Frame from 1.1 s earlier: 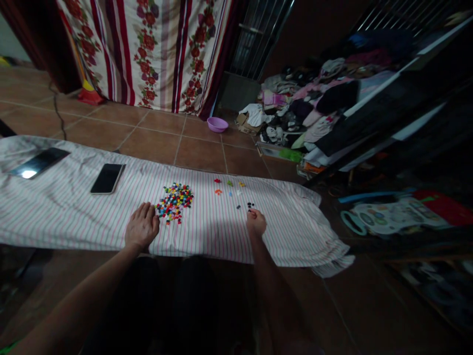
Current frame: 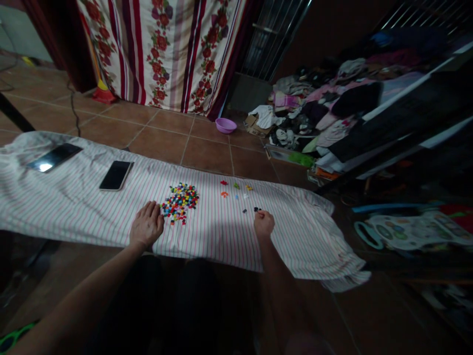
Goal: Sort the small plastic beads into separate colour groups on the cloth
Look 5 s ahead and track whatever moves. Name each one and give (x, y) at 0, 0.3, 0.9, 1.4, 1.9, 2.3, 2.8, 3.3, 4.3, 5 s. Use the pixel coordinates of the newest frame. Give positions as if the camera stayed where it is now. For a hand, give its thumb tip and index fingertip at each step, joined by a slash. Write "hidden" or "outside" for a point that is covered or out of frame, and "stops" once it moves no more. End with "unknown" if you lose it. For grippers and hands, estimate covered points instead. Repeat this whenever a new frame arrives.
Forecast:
left hand: (161, 215)/(160, 206) (162, 216)/(160, 206) (164, 216)/(162, 206) (160, 216)/(163, 206) (162, 216)/(163, 206) (161, 222)/(158, 208) (171, 227)/(168, 213) (161, 224)/(166, 209) (158, 216)/(163, 213) (156, 211)/(159, 207)
right hand: (259, 214)/(257, 213) (253, 218)/(251, 215) (194, 217)/(191, 216) (179, 213)/(175, 211) (183, 215)/(174, 212) (185, 213)/(177, 209) (180, 217)/(171, 210) (176, 219)/(169, 209) (175, 218)/(169, 211) (189, 211)/(184, 206)

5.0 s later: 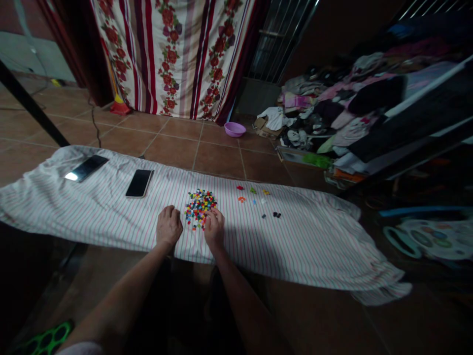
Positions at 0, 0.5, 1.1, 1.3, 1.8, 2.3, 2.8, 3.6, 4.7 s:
pink bead: hidden hidden hidden hidden hidden hidden (200, 215) (212, 213) (276, 194)
right hand: (209, 218)/(204, 213) (208, 223)/(198, 215) (211, 222)/(204, 212) (211, 222)/(204, 213) (206, 221)/(198, 215) (200, 219)/(196, 215) (199, 218)/(195, 218) (213, 215)/(210, 213) (279, 196)/(276, 194)

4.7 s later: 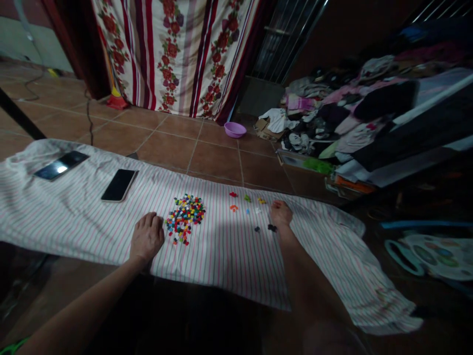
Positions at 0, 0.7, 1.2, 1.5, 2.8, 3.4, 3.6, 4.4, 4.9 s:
pink bead: hidden hidden hidden hidden hidden (189, 228) (190, 229) (207, 227) (246, 220)
right hand: (275, 206)/(273, 203) (271, 204)/(269, 204) (276, 207)/(273, 206) (274, 204)/(272, 202) (192, 227)/(187, 224) (190, 231)/(190, 228) (190, 232)/(191, 230) (208, 229)/(206, 228) (248, 222)/(247, 218)

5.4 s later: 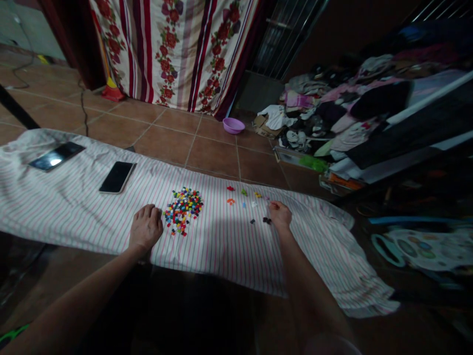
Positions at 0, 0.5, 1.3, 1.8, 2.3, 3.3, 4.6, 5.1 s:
left hand: (159, 217)/(160, 213) (159, 218)/(161, 213) (159, 217)/(160, 213) (159, 217)/(160, 214) (159, 217)/(160, 214) (156, 224)/(158, 215) (150, 247)/(156, 233) (155, 243)/(159, 233)
right hand: (273, 206)/(269, 203) (268, 198)/(264, 196) (268, 201)/(263, 199) (271, 200)/(267, 196) (268, 202)/(262, 198) (209, 235)/(201, 230) (210, 217)/(204, 210) (209, 219)/(203, 214)

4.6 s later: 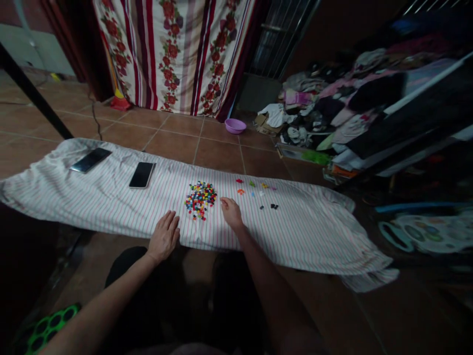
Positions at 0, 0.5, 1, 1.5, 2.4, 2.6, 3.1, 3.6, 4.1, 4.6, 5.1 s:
left hand: (178, 229)/(180, 218) (181, 226)/(182, 219) (190, 227)/(182, 210) (203, 212)/(198, 197) (213, 191)/(211, 187) (211, 194)/(211, 190) (202, 208)/(206, 200) (190, 208)/(188, 201) (189, 209)/(188, 204) (183, 209)/(186, 204) (186, 205)/(186, 207)
right hand: (224, 204)/(218, 199) (223, 206)/(217, 202) (223, 209)/(218, 206) (224, 211)/(219, 208) (225, 212)/(219, 209) (225, 212)/(219, 209) (225, 212)/(219, 209) (225, 213)/(219, 209) (225, 207)/(220, 203) (215, 208)/(211, 207) (215, 208)/(211, 206)

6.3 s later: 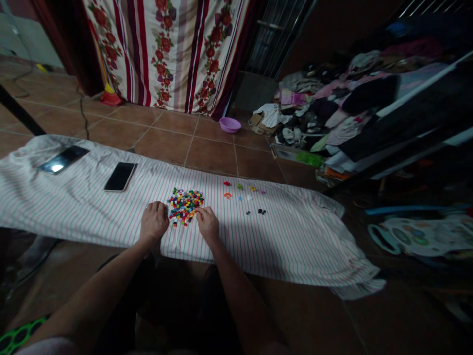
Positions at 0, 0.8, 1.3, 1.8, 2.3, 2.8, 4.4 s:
right hand: (198, 213)/(195, 210) (189, 218)/(183, 211) (186, 215)/(182, 212) (185, 215)/(179, 212) (184, 213)/(182, 211) (193, 210)/(187, 208) unknown

